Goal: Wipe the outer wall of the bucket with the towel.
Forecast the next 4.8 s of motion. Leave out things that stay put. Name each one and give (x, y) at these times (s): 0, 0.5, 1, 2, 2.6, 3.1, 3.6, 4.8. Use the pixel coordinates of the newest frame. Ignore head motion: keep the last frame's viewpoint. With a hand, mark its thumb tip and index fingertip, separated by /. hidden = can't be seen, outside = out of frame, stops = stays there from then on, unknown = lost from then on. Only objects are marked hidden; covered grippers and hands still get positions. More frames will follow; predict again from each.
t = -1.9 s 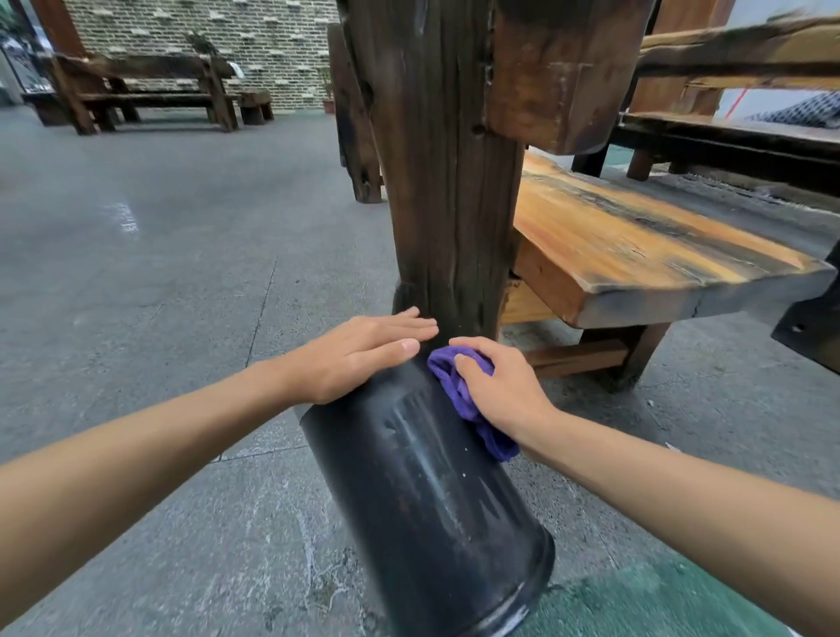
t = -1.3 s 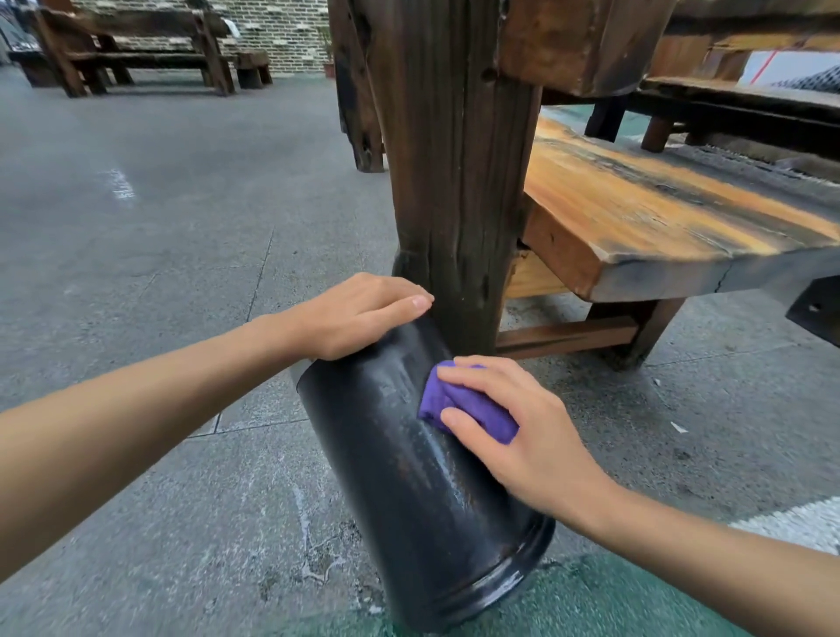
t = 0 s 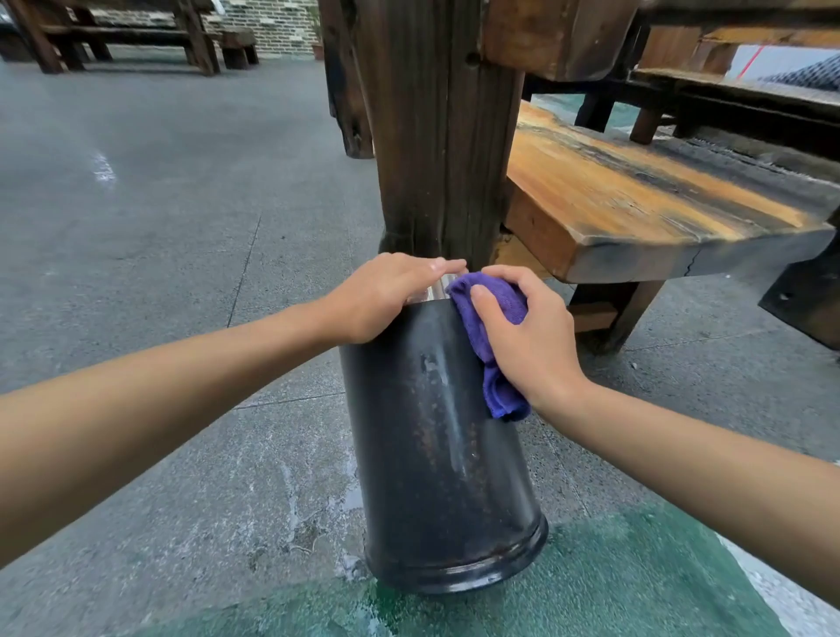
black bucket with silver rim: (440, 436) (447, 435) (436, 441) (392, 421) (408, 406) (417, 401) (397, 400) (394, 439)
purple towel: (491, 341) (469, 420) (532, 488) (379, 380) (524, 366) (521, 383) (500, 406) (501, 431)
left hand: (435, 256)/(464, 266) (474, 313)/(488, 275) (472, 331)/(471, 293) (350, 278)/(351, 326) (421, 331)/(392, 301) (453, 363)/(432, 291) (412, 346)/(401, 300) (374, 335)/(379, 347)
right hand: (482, 287)/(480, 272) (433, 445)/(430, 406) (510, 518)/(499, 481) (324, 340)/(340, 319) (509, 307)/(504, 304) (511, 338)/(502, 328) (496, 377)/(493, 361) (499, 389)/(491, 377)

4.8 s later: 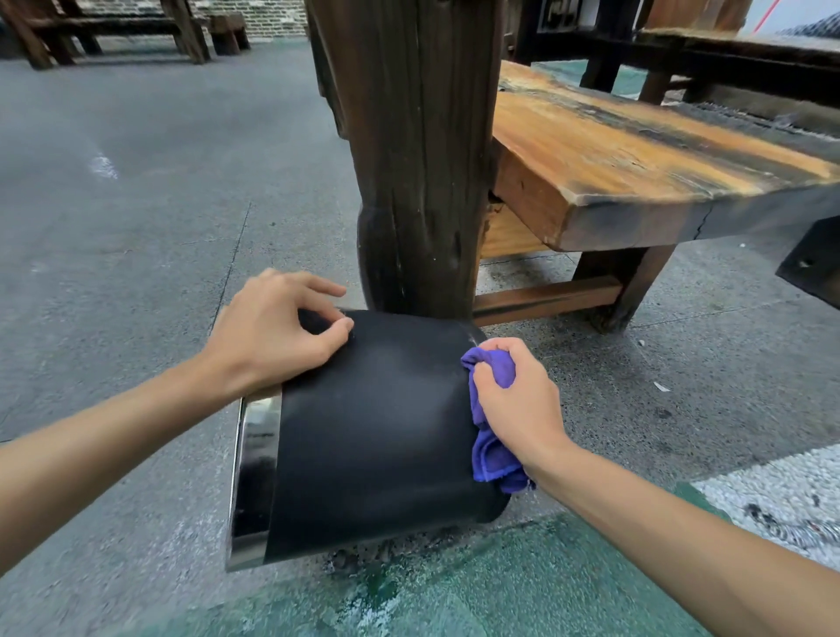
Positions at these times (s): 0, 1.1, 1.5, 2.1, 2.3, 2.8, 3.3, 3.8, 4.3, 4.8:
black bucket with silver rim: (370, 431) (366, 451) (368, 451) (357, 446) (354, 448) (360, 450) (367, 438) stops
purple towel: (492, 418) (460, 423) (457, 419) (460, 432) (463, 455) (475, 504) (424, 362) (375, 365) (262, 400) (389, 411)
left hand: (344, 318)/(352, 331) (328, 388)/(330, 364) (341, 391)/(330, 362) (431, 434)/(421, 370) (427, 431)/(420, 368) (399, 442)/(406, 380) (245, 434)/(254, 437) (249, 460)/(259, 463) (249, 460)/(257, 463) (240, 444)/(234, 503)
right hand: (488, 373)/(479, 359) (448, 376)/(448, 355) (444, 371)/(444, 354) (437, 396)/(448, 374) (441, 434)/(454, 407) (456, 499)/(464, 463) (388, 320)/(387, 305) (304, 342)/(321, 342) (191, 419)/(192, 392) (331, 405)/(333, 380)

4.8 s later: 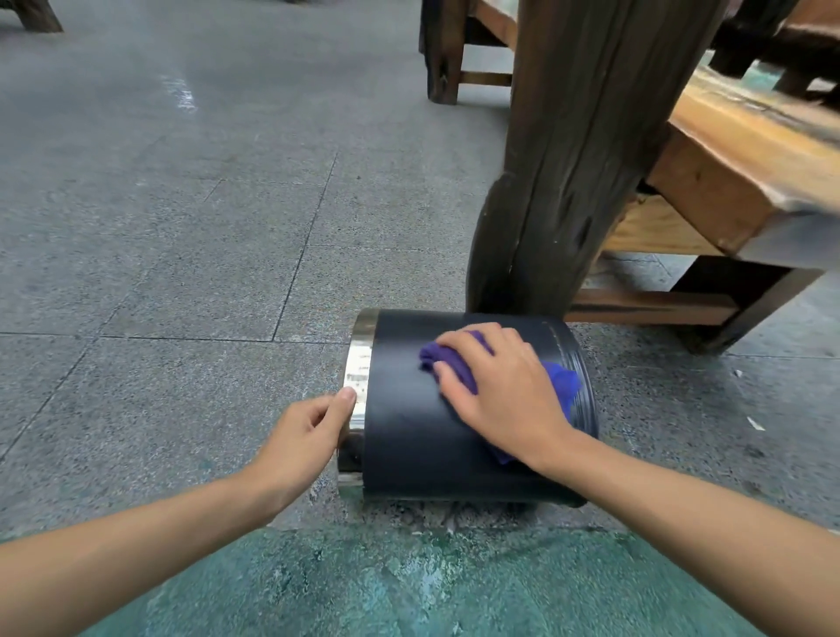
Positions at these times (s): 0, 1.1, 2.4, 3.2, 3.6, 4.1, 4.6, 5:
black bucket with silver rim: (466, 407) (456, 410) (492, 361) (540, 347) (524, 345) (533, 342) (538, 347) (524, 378)
purple towel: (501, 387) (604, 390) (612, 379) (610, 394) (598, 404) (577, 450) (546, 495) (571, 493)
left hand: (354, 387)/(336, 441) (410, 295)/(389, 307) (546, 247)/(538, 247) (522, 339)/(550, 306) (509, 340)/(540, 290) (541, 338)/(561, 284) (523, 348)/(566, 318) (561, 349)/(604, 301)
right hand: (443, 368)/(446, 345) (582, 332)/(577, 339) (625, 348)/(626, 324) (619, 367)/(624, 343) (615, 379)/(620, 353) (599, 429)/(619, 402) (550, 469)/(574, 456) (593, 439)/(605, 442)

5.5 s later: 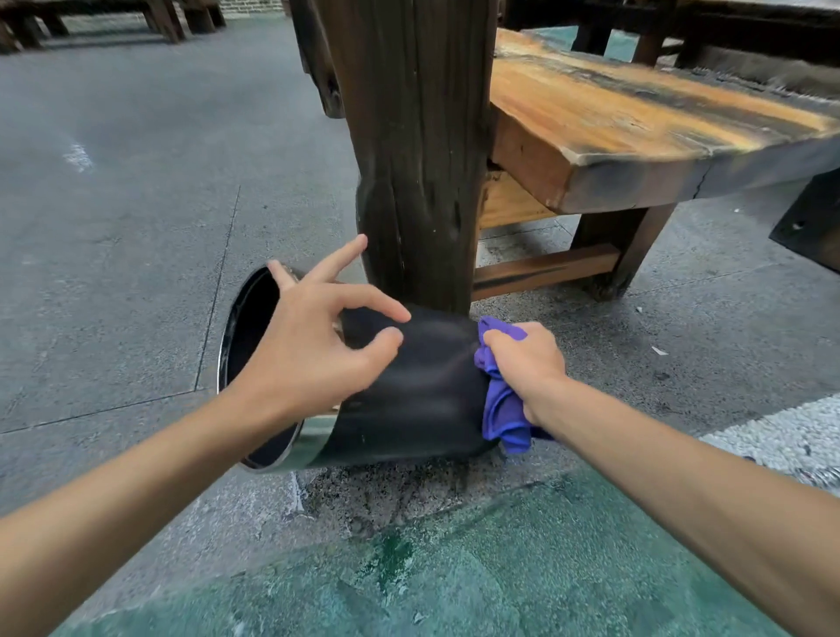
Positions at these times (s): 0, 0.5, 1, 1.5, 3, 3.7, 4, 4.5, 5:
black bucket with silver rim: (361, 378) (371, 358) (369, 343) (380, 349) (382, 344) (440, 384) (450, 386) (390, 380) (383, 352)
purple towel: (504, 385) (504, 395) (489, 388) (496, 444) (545, 402) (560, 398) (568, 396) (539, 389) (490, 375)
left hand: (399, 337)/(416, 323) (373, 274)/(413, 265) (356, 246)/(394, 242) (329, 227)/(357, 226) (418, 270)/(368, 256) (534, 402)/(521, 345) (544, 425)/(549, 373) (393, 433)/(461, 364) (343, 370)/(388, 350)
right hand: (491, 335)/(497, 342) (502, 343)/(497, 349) (502, 331)/(499, 331) (486, 416)/(495, 391) (547, 340)/(553, 354) (550, 331)/(553, 346) (555, 331)/(555, 341) (529, 327)/(530, 336) (490, 316)/(485, 329)

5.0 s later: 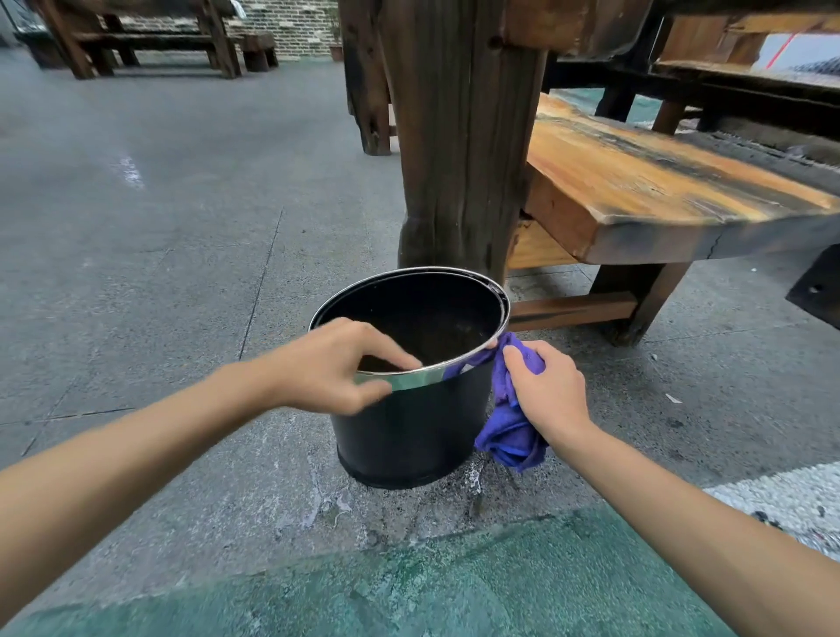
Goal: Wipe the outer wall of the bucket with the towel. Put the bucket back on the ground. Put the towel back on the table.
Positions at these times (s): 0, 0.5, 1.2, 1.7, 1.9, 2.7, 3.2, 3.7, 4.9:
black bucket with silver rim: (409, 376) (402, 376) (388, 388) (388, 388) (388, 388) (388, 388) (388, 388) (388, 388) hidden
purple towel: (512, 405) (513, 395) (519, 333) outside hidden hidden hidden hidden outside
left hand: (385, 385)/(425, 371) (398, 377)/(422, 380) (514, 339)/(513, 305) outside unknown
right hand: (515, 350)/(509, 362) (519, 340)/(511, 348) (556, 270)/(542, 299) outside unknown

